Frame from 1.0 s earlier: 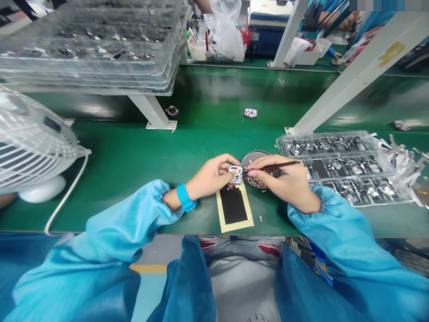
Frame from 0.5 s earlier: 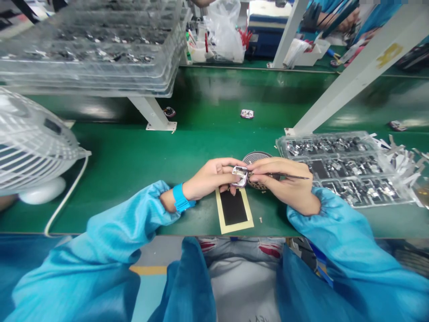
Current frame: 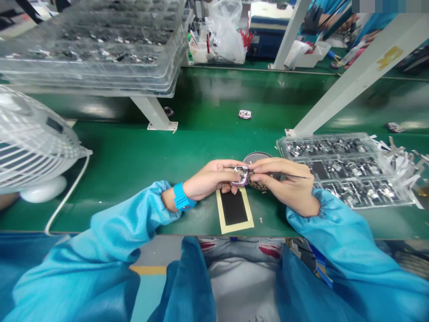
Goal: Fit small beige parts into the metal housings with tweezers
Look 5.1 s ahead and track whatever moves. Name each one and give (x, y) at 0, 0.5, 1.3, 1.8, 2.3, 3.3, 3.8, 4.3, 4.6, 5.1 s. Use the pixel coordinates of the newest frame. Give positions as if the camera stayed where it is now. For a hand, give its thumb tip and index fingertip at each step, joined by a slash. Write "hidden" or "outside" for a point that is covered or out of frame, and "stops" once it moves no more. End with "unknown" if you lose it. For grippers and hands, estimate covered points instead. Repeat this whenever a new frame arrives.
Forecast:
black tweezers: (280, 174) (279, 164) (281, 175) (277, 171) (280, 175) (279, 172) (274, 183) (270, 185) (277, 173) (279, 171)
right hand: (253, 177)/(253, 173) (255, 168)/(258, 166) (253, 177)/(254, 173) (252, 173)/(254, 171) (252, 177)/(253, 173) (253, 173)/(254, 171) (252, 181)/(248, 177) (253, 182)/(245, 180) (254, 172)/(253, 171) (254, 170)/(257, 170)

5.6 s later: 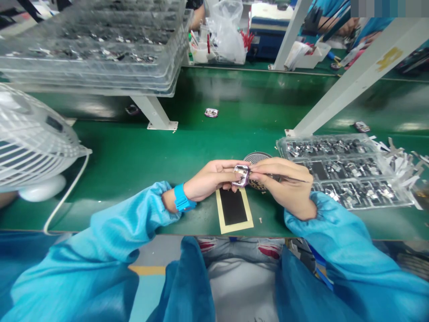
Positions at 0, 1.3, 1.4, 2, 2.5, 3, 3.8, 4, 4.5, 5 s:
black tweezers: (279, 177) (280, 168) (280, 169) (279, 167) (279, 166) (279, 165) (278, 158) (277, 157) (274, 158) (273, 158)
white and pink metal housing: (241, 175) (236, 167) (236, 166) (235, 165) (235, 165) (236, 165) (234, 164) stops
left hand: (245, 176)/(251, 164) (240, 169)/(237, 158) (239, 169)/(237, 157) (239, 169)/(235, 157) (241, 170)/(234, 157) (241, 169)/(234, 156) (241, 167)/(235, 154) (241, 167)/(235, 154) (240, 167)/(237, 156) (240, 167)/(239, 157)
right hand: (253, 175)/(252, 173) (259, 168)/(259, 168) (260, 167)/(259, 168) (260, 165)/(259, 166) (260, 164)/(259, 165) (262, 163)/(259, 163) (266, 156)/(263, 156) (265, 156)/(262, 156) (266, 154)/(262, 156) (267, 152)/(263, 156)

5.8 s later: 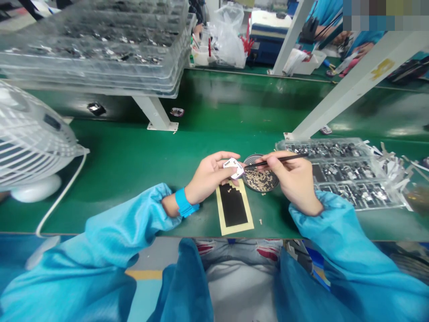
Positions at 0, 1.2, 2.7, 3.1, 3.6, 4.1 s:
black tweezers: (275, 160) (276, 165) (281, 171) (283, 172) (285, 170) (281, 170)
right hand: (266, 158)/(263, 159) (261, 165)/(258, 164) (265, 169)/(264, 169) (264, 171)/(264, 171) (270, 168)/(268, 168) (272, 167)/(268, 169)

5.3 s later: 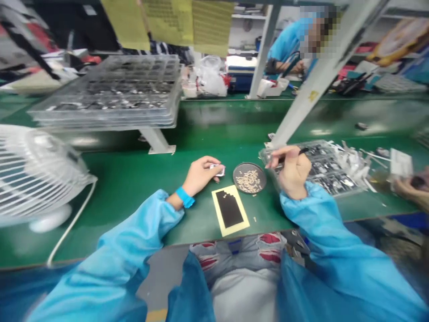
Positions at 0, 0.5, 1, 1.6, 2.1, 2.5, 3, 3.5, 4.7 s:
black tweezers: (285, 156) (297, 174) (286, 169) (248, 163) (245, 167) stops
white and pink metal housing: (218, 170) (225, 174) (229, 177) (230, 171) (230, 171) (231, 172) stops
left hand: (226, 167)/(221, 165) (228, 163)/(230, 168) (229, 174)/(232, 169) (232, 174)/(231, 163) (233, 176)/(231, 163) (234, 178)/(232, 163) (235, 178)/(232, 163) (237, 176)/(235, 164) (238, 174)/(238, 169)
right hand: (298, 147)/(277, 153) (288, 175)/(288, 174) (284, 180)/(286, 178) (236, 169)/(240, 167) (234, 174)/(239, 181) (235, 171)/(240, 181) (235, 169)/(241, 180) (233, 174)/(238, 168) (232, 171)/(239, 171)

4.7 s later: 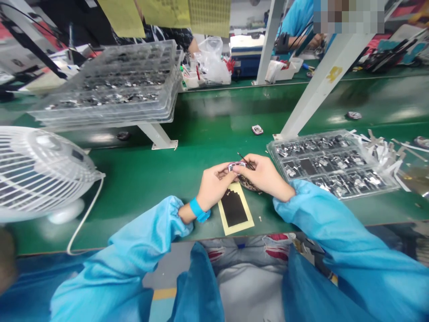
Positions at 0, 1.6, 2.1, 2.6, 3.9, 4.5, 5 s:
black tweezers: (247, 162) (256, 164) (264, 152) (245, 170) (243, 173) (249, 175) (253, 174)
white and pink metal housing: (236, 167) (225, 165) (217, 163) stops
white and pink metal housing: (123, 136) (123, 136) (98, 135) hidden (209, 179) stops
left hand: (240, 171)/(240, 165) (226, 166)/(228, 157) (132, 140)/(134, 143) unknown
right hand: (232, 168)/(241, 168) (251, 168)/(252, 168) (261, 155)/(263, 160) (240, 171)/(242, 171) (237, 176)/(238, 176) (238, 180)/(235, 179) (241, 177)/(238, 176)

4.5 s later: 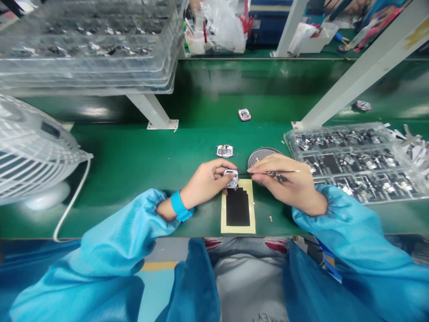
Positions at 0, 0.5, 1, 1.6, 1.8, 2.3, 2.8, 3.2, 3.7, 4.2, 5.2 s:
black tweezers: (271, 173) (278, 173) (268, 178) (265, 180) (264, 179) (276, 175) (279, 171) (286, 170) (274, 167) (383, 140) (373, 139)
white and pink metal housing: (231, 178) (229, 178) (229, 178) (227, 178) (227, 178) (233, 177) (240, 181) (237, 174) (235, 172) (250, 181) (221, 189)
left hand: (236, 176)/(236, 170) (238, 177)/(235, 171) (236, 174)/(236, 169) (236, 174)/(235, 169) (236, 174)/(235, 169) (240, 179)/(240, 167) (242, 180)/(247, 169) (240, 176)/(241, 163) (234, 175)/(237, 161) (244, 177)/(239, 164) (237, 173)/(237, 167)
right hand: (255, 177)/(253, 176) (261, 174)/(259, 173) (253, 180)/(250, 180) (251, 181)/(247, 181) (250, 182)/(246, 181) (255, 180)/(254, 173) (258, 176)/(257, 172) (266, 173)/(266, 171) (260, 172)/(259, 170) (366, 134)/(344, 146) (346, 144)/(353, 144)

